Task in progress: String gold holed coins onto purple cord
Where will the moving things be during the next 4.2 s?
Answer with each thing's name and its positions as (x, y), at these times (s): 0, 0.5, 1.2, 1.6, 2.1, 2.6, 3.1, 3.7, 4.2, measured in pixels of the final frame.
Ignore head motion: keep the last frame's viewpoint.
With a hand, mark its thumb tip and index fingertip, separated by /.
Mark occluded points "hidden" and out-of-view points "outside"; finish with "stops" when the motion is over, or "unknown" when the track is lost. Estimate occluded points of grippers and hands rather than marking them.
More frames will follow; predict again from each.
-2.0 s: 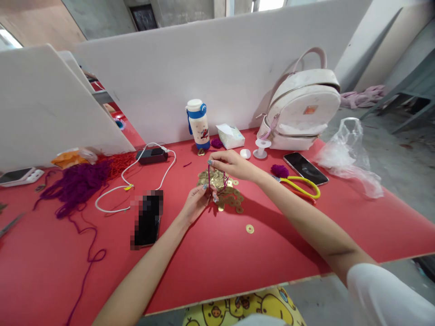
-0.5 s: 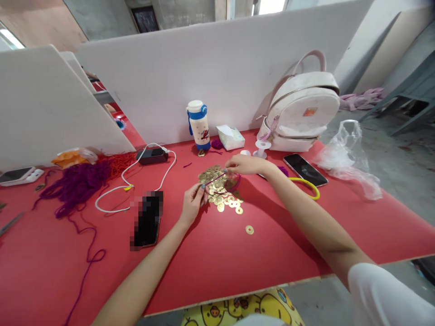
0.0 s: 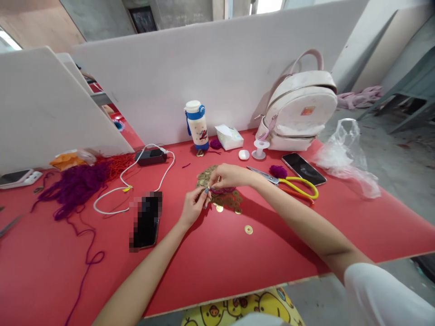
purple cord: (211, 189) (211, 189) (211, 190) (211, 187) (210, 189) (219, 165) (215, 184) (215, 183) (211, 176)
small bunch of gold holed coins: (207, 190) (207, 191) (208, 191) (203, 187) (204, 188) (198, 188) (201, 188) (200, 187) (194, 183)
left hand: (209, 189)/(210, 200) (210, 190)/(210, 200) (211, 190)/(211, 201) (205, 185)/(208, 195) (207, 186)/(211, 190) (200, 187)/(203, 187) (201, 188)/(206, 185) (201, 187)/(207, 187) (194, 184)/(200, 183)
right hand: (215, 186)/(211, 189) (215, 187)/(211, 190) (216, 186)/(212, 187) (215, 183)/(211, 187) (217, 188)/(214, 192) (239, 153)/(236, 155) (220, 173)/(216, 180) (224, 171)/(217, 176) (228, 168)/(228, 170)

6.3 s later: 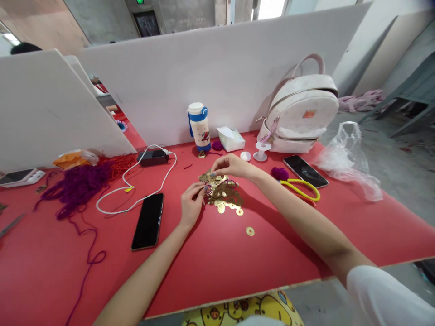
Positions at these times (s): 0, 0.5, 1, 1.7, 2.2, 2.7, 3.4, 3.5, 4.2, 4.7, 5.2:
purple cord: (214, 182) (213, 183) (212, 184) (209, 180) (209, 160) (218, 151) (229, 130) (232, 129) (229, 153) (227, 174) (222, 164)
small bunch of gold holed coins: (206, 187) (207, 187) (208, 186) (205, 184) (206, 188) (208, 189) (200, 184) (199, 184) (202, 187) (201, 187) (197, 185)
left hand: (204, 188)/(209, 188) (207, 189)/(211, 189) (208, 190)/(212, 190) (204, 187)/(209, 186) (205, 187)/(210, 189) (208, 189)/(212, 192) (203, 184)/(209, 187) (202, 184)/(206, 180) (205, 186)/(201, 190) (204, 186)/(201, 189) (199, 185)/(196, 185)
right hand: (212, 176)/(213, 176) (210, 179)/(209, 179) (210, 179)/(208, 181) (205, 173)/(207, 177) (234, 147)/(229, 163) (250, 135)/(242, 153) (276, 109)/(254, 134) (280, 106)/(257, 130) (255, 117)/(253, 111) (206, 196)/(210, 198) (232, 139)/(230, 152)

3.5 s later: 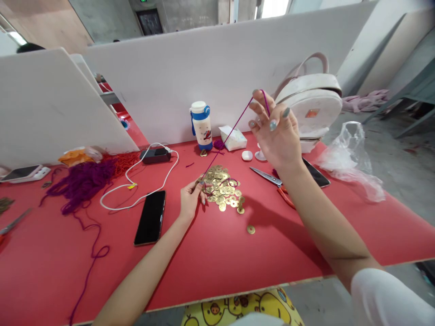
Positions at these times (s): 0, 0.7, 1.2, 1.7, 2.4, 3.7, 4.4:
purple cord: (235, 127) (231, 152) (229, 172) (224, 162) (230, 169) (213, 184) (212, 183)
left hand: (204, 182)/(207, 178) (206, 184)/(203, 187) (206, 184)/(202, 187) (201, 183)/(198, 183) (203, 183)/(202, 182) stops
right hand: (283, 104)/(260, 128) (258, 116)/(256, 109) (208, 193)/(212, 196) (234, 137)/(232, 150) (232, 141)/(225, 129) (220, 188)/(207, 194) (216, 183)/(205, 186)

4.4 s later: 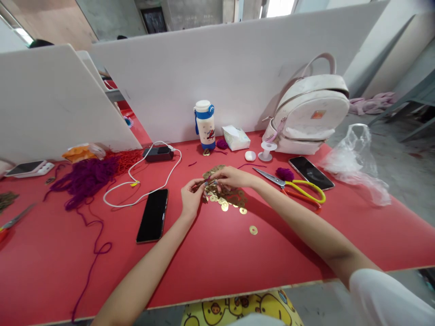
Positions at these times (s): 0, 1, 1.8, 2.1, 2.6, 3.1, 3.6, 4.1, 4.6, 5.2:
right hand: (219, 182)/(208, 185) (215, 179)/(210, 179) (215, 180)/(212, 181) (212, 178)/(211, 179) (210, 178)/(210, 178) (210, 178)/(210, 178) (210, 180)/(211, 179) (209, 178)/(211, 178) (209, 179)/(210, 179) (213, 179)/(210, 180)

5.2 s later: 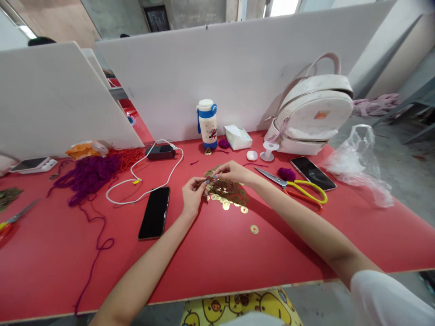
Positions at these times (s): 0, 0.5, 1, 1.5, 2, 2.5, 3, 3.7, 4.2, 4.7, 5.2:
right hand: (215, 178)/(211, 179) (213, 177)/(212, 179) (210, 177)/(211, 179) (216, 181)/(210, 180) (213, 182)/(208, 179) (211, 178)/(209, 179) (212, 176)/(209, 178) (210, 182)/(209, 180) (212, 178)/(211, 180) (211, 176)/(210, 179) (212, 168)/(214, 173)

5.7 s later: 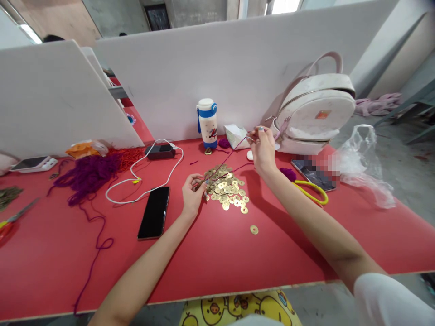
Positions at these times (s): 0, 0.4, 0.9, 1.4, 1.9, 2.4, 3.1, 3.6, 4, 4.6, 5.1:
purple cord: (229, 156) (221, 176) (213, 178) (213, 184) (214, 185) (215, 182) (214, 183) (213, 179) (213, 178) (252, 196) (248, 227)
small bunch of gold holed coins: (203, 183) (204, 181) (208, 184) (209, 185) (209, 185) (211, 186) (209, 187) (208, 187) (207, 189) (207, 198) (197, 224)
left hand: (207, 182)/(202, 178) (209, 182)/(203, 179) (216, 185)/(209, 180) (208, 180)/(215, 183) (209, 180)/(220, 190) (218, 188)/(215, 185) (214, 188)/(212, 183) (213, 188)/(213, 182) (214, 188)/(212, 184) (216, 200)/(217, 194) (208, 226)/(210, 219)
right hand: (260, 126)/(255, 129) (219, 159)/(215, 146) (216, 168)/(219, 176) (212, 176)/(218, 182) (212, 176)/(217, 182) (212, 175)/(217, 181) (212, 175)/(217, 181) (214, 171)/(220, 177) (216, 171)/(223, 176) (277, 194)/(289, 209) (258, 220)/(260, 231)

